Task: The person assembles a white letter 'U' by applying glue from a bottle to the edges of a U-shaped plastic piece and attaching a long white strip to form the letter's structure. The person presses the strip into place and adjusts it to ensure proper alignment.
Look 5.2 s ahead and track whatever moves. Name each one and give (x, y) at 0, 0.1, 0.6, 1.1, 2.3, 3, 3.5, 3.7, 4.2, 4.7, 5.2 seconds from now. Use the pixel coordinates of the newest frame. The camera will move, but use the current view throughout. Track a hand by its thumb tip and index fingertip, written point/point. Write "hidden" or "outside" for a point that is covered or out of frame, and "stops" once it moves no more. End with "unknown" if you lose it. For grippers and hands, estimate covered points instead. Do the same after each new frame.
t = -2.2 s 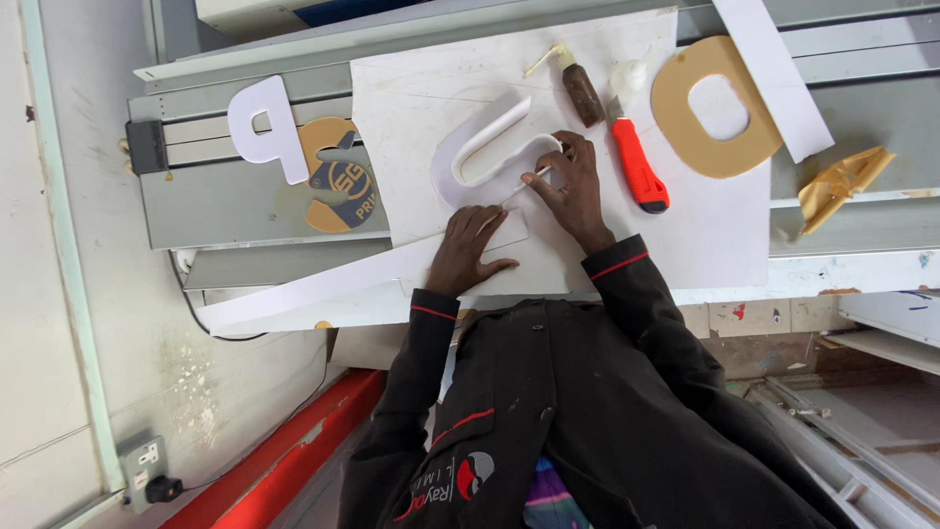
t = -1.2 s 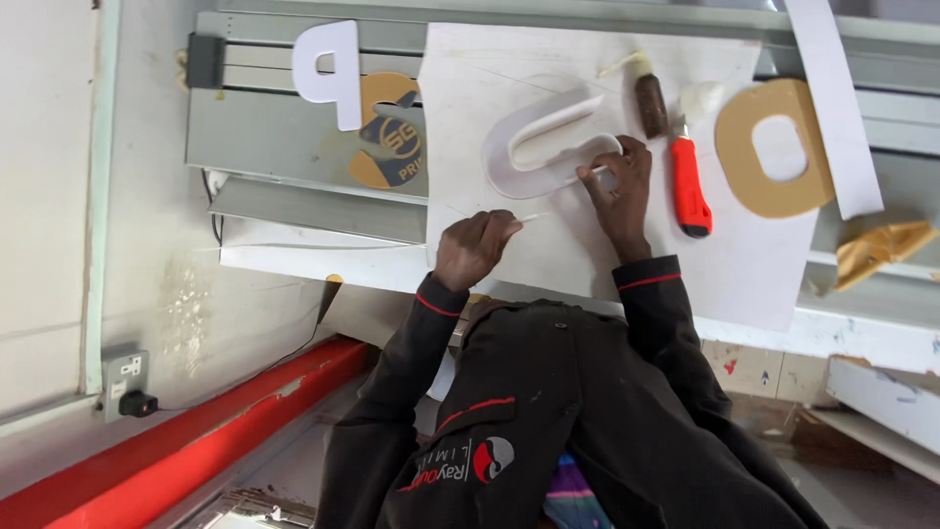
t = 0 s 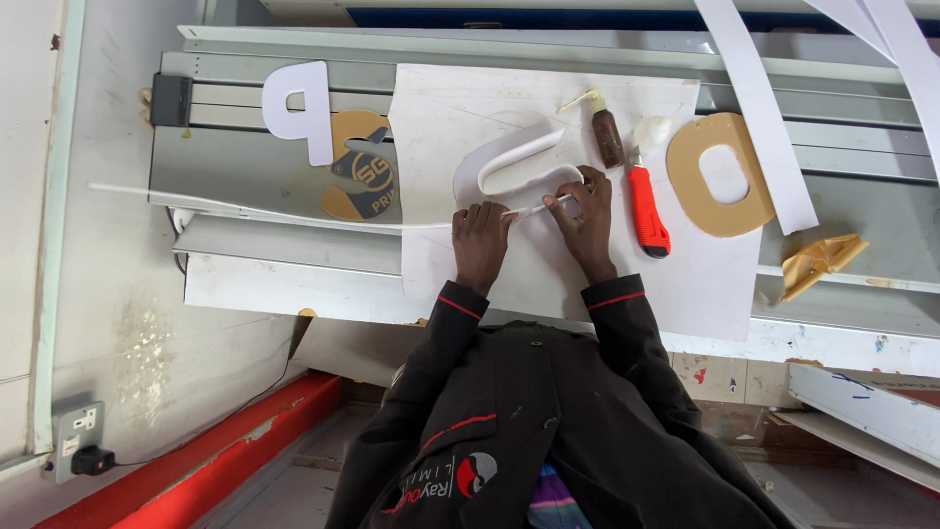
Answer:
white glue bottle with thin nozzle: (651, 134) (651, 134) (651, 134) (651, 134) (651, 134) (651, 134) (651, 134) (651, 134) (651, 134) (645, 166) (593, 197)
right hand: (543, 196)/(560, 199) (543, 196)/(560, 199) (544, 196)/(561, 199) (543, 196)/(561, 200) (542, 195)/(561, 198) (539, 195)/(560, 197) (538, 202)/(548, 200) (537, 203)/(546, 201) (643, 136)/(689, 110) (631, 169)/(639, 178) (582, 189)/(596, 180)

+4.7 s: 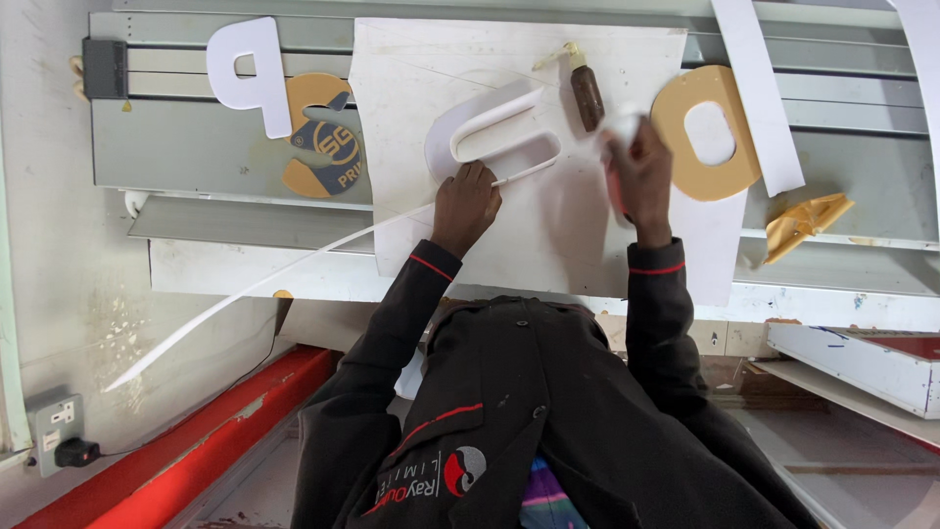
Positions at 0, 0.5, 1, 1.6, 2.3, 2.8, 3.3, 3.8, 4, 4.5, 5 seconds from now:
white glue bottle with thin nozzle: (626, 129) (569, 166) (558, 170) (558, 173) (580, 164) (701, 134) (676, 128) stops
brown bottle with cream spray nozzle: (586, 96) (586, 96) (586, 96) (586, 96) (586, 96) (586, 96) (578, 109) (551, 162) (548, 168) (549, 172) (597, 134)
right hand: (610, 133)/(618, 142) (557, 158)/(573, 147) (546, 162)/(562, 151) (545, 163)/(560, 153) (578, 156)/(589, 143) (676, 135)/(745, 106) (568, 92)/(582, 99) (523, 151)/(547, 184) (526, 151)/(545, 189) (528, 164)/(540, 174) (562, 126)/(605, 114)

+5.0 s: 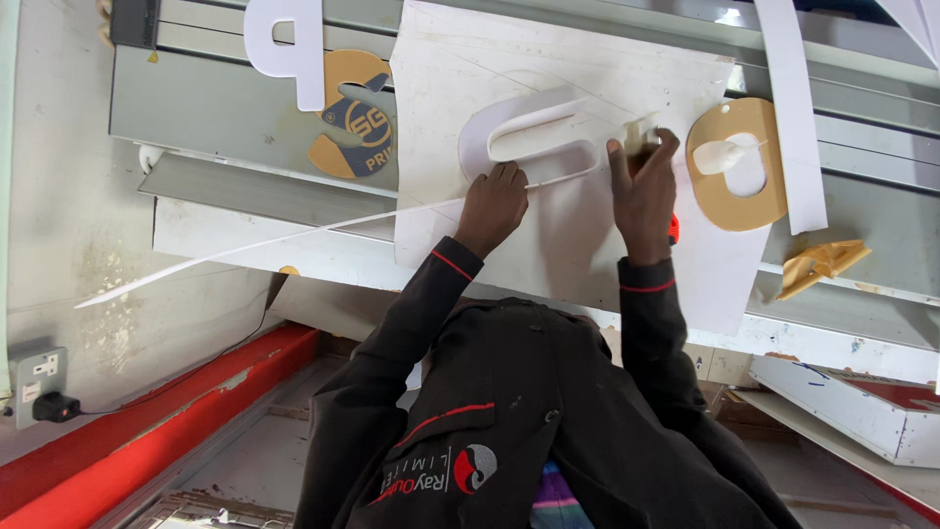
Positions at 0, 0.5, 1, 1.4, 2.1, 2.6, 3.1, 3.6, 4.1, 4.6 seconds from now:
right hand: (611, 139)/(653, 133) (555, 177)/(565, 181) (558, 179)/(562, 181) (559, 180)/(564, 180) (557, 178)/(567, 180) (557, 179)/(567, 181) (558, 179)/(566, 181) (556, 180)/(568, 181) (562, 178)/(567, 182) (579, 180)/(572, 175)

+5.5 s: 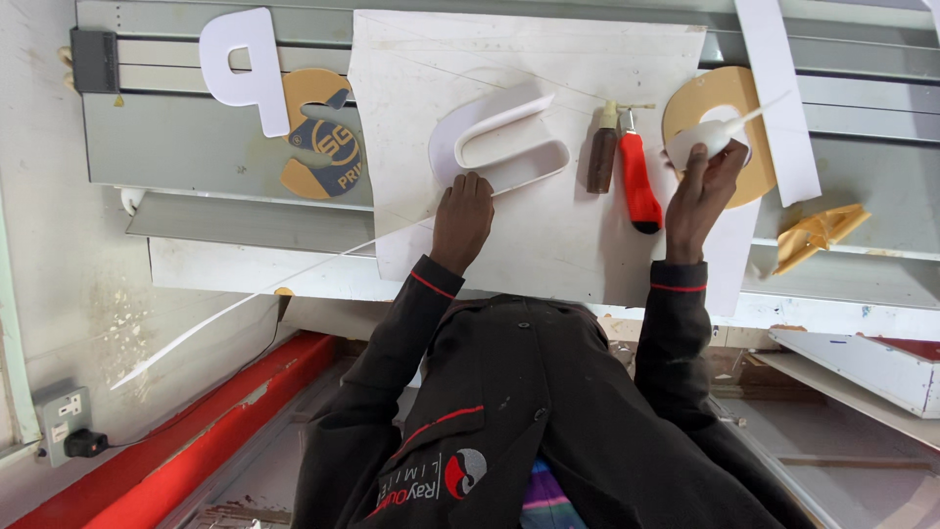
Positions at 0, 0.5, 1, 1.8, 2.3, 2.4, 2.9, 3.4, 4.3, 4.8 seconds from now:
long white plastic strip: (405, 229) (401, 227) (398, 227) (392, 231) (391, 230) (391, 230) (390, 229) (389, 234) (384, 233) (387, 225)
white glue bottle with thin nozzle: (703, 143) (564, 158) (524, 168) (517, 164) (507, 168) (530, 159) (584, 88) (579, 95) stops
brown bottle with cream spray nozzle: (601, 156) (601, 156) (601, 156) (601, 156) (601, 156) (601, 156) (601, 156) (608, 152) (544, 163) (544, 166)
left hand: (486, 199)/(483, 195) (474, 199)/(473, 198) (474, 200)/(471, 201) (465, 203)/(461, 205) (462, 200)/(459, 203) (459, 200)/(456, 204) (448, 214)/(460, 205) (458, 211)/(461, 197) (460, 202)/(458, 201) (460, 196)/(458, 193)
right hand: (707, 145)/(708, 143) (544, 145)/(563, 143) (502, 158)/(523, 155) (490, 156)/(511, 152) (480, 157)/(497, 150) (500, 145)/(521, 142) (573, 95)/(593, 57) (598, 184)/(602, 184) (515, 156)/(548, 186) (520, 155)/(547, 185)

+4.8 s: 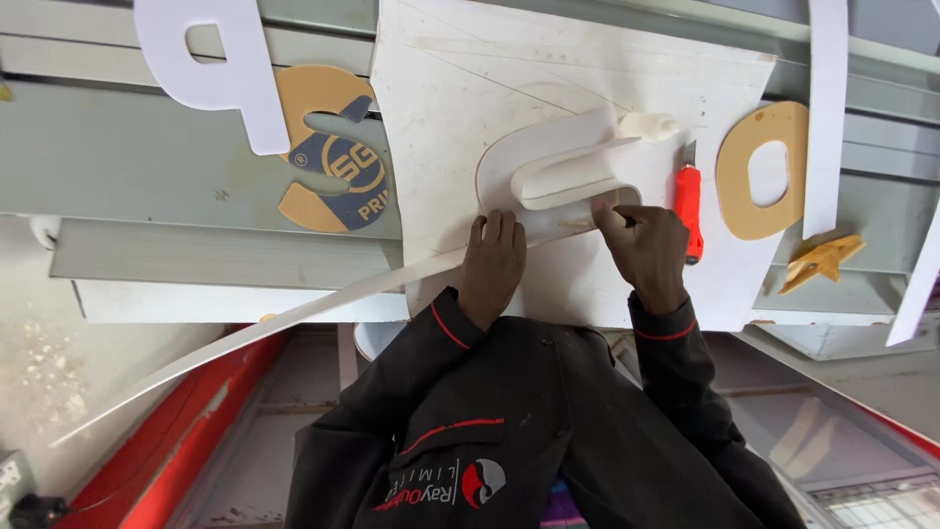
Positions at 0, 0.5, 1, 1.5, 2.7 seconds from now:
brown bottle with cream spray nozzle: (623, 220) (640, 217) (662, 266) (682, 278) (682, 278)
left hand: (510, 235)/(510, 233) (510, 239)/(514, 223) (525, 242)/(530, 236) stops
right hand: (599, 208)/(631, 247) (637, 209)/(626, 218) (680, 264)/(700, 260) (600, 243)/(600, 244) (602, 243)/(596, 248)

